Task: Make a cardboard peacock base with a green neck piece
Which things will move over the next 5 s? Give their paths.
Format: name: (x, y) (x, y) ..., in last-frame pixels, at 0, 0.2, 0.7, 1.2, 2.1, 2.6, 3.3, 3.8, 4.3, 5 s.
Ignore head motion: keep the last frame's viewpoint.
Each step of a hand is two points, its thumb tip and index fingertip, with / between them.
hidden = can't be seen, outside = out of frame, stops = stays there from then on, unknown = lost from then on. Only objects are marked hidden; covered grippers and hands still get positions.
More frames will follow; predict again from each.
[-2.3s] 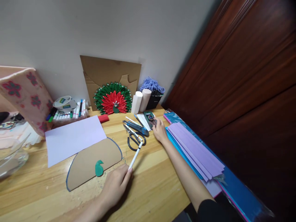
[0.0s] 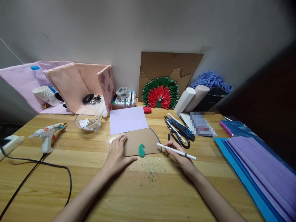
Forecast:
white marker with black band: (177, 151) (177, 149) (175, 148) (169, 162) (157, 133) (164, 127) stops
white marker with light green tip: hidden hidden hidden hidden hidden hidden hidden (179, 142) (212, 149) (155, 141)
white marker cap: hidden hidden hidden hidden hidden hidden hidden (161, 150) (138, 172) hidden
left hand: (135, 156)/(128, 137) (133, 156)/(129, 138) (135, 152)/(134, 141) (154, 172)/(150, 171) (157, 143)/(155, 151) (169, 136)/(161, 139) (170, 148)/(166, 153) (163, 157)/(161, 154) (139, 160)/(136, 176) (139, 129)/(140, 135)
right hand: (167, 148)/(166, 147) (168, 146)/(165, 145) (170, 145)/(167, 146) (158, 168)/(160, 168) (178, 137)/(175, 135) (185, 137)/(186, 140) (179, 121)/(179, 122) (164, 144)/(170, 144) (186, 146)/(186, 142) (142, 140)/(148, 144)

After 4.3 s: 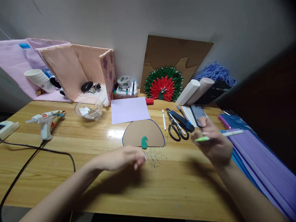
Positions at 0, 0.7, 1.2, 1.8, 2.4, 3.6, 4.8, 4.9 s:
white marker with light green tip: (220, 135) (158, 130) stops
left hand: (145, 146)/(142, 161) (142, 118)/(142, 125) stops
right hand: (193, 133)/(192, 130) (144, 129)/(151, 133) (146, 130)/(152, 134) (146, 130)/(152, 134) (144, 129)/(150, 134) (145, 129)/(151, 135) stops

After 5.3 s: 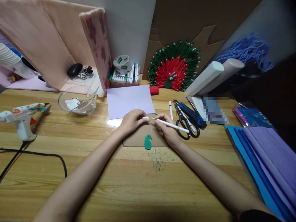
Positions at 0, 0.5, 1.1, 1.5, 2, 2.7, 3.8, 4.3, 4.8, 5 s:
white marker with light green tip: (170, 125) (170, 132) (171, 152) (168, 146) (157, 146) (157, 134) (163, 139) (95, 69) (67, 99) (62, 88)
left hand: (149, 120)/(146, 119) (146, 117)/(144, 118) (147, 117)/(145, 119) (147, 118)/(145, 119) (147, 118)/(145, 120) (147, 118)/(145, 119) (147, 118)/(144, 120) (146, 119)/(146, 117) (144, 118)/(146, 111) (143, 119)/(145, 113)
right hand: (156, 120)/(157, 120) (158, 124)/(153, 123) (161, 143)/(152, 138) (160, 143)/(153, 138) (151, 143)/(150, 138) (150, 132)/(156, 131) (156, 132)/(163, 134) (40, 55)/(84, 54) (65, 101)/(62, 94) (48, 90)/(63, 92)

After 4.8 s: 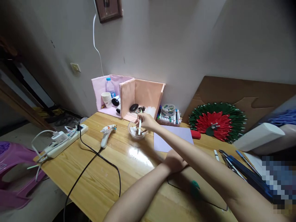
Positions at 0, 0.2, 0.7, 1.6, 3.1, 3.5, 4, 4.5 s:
white marker with light green tip: (140, 126) (142, 119) (209, 149) (220, 167) (233, 163) stops
black-handled scissors: (234, 167) (234, 167) (234, 167) (234, 167) (244, 181) (246, 183) (270, 175) (261, 192)
lavender paper sheet: (173, 139) (173, 139) (173, 139) (173, 139) (173, 139) (175, 136) (185, 139) (197, 143)
left hand: (191, 158)/(191, 151) (189, 158)/(190, 153) (191, 152)/(190, 154) (197, 160)/(196, 166) (167, 141)/(163, 134) (166, 139)/(157, 130) (171, 136)/(165, 131) (209, 160)/(208, 157)
right hand: (137, 126)/(140, 123) (137, 119)/(141, 122) (198, 145)/(196, 143) (211, 160)/(203, 163) (244, 179)/(247, 178) (250, 193)/(258, 194) (270, 185)/(274, 183) (246, 186)/(247, 187)

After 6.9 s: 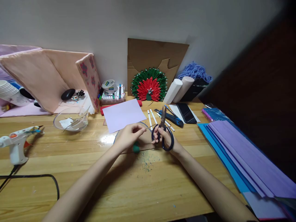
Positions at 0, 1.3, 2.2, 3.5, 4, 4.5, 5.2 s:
black-handled scissors: (162, 128) (156, 138) (149, 147) (149, 146) stops
thin cardboard strip: (147, 128) (138, 121) (132, 119) stops
left hand: (147, 129)/(146, 133) (144, 125)/(141, 128) (138, 123)/(136, 126) (138, 123)/(135, 126) stops
right hand: (160, 127)/(155, 132) (155, 136)/(147, 143) (152, 151)/(150, 157) (148, 155)/(151, 156) (145, 155)/(151, 154) stops

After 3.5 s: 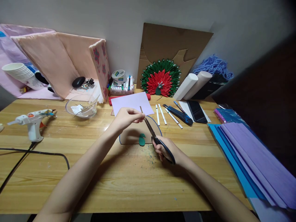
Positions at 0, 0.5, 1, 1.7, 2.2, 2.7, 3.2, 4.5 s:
black-handled scissors: (156, 139) (155, 138) (155, 138) (155, 138) (156, 137) (162, 133) (171, 129) (166, 131)
thin cardboard strip: (142, 110) (141, 111) (141, 110) (142, 111) (142, 112) (138, 108) (162, 126) (130, 115)
left hand: (148, 115)/(144, 118) (147, 115)/(144, 118) (147, 115)/(143, 118) (147, 116)/(143, 119) (148, 116)/(144, 118) (145, 111)/(142, 113) (161, 126)/(157, 130) (153, 131)/(152, 134)
right hand: (156, 147)/(157, 148) (152, 146)/(157, 147) (153, 146)/(156, 148) (152, 147)/(156, 148) (149, 145)/(156, 147) (164, 136)/(158, 142) (158, 131)/(163, 131) (153, 136)/(158, 135)

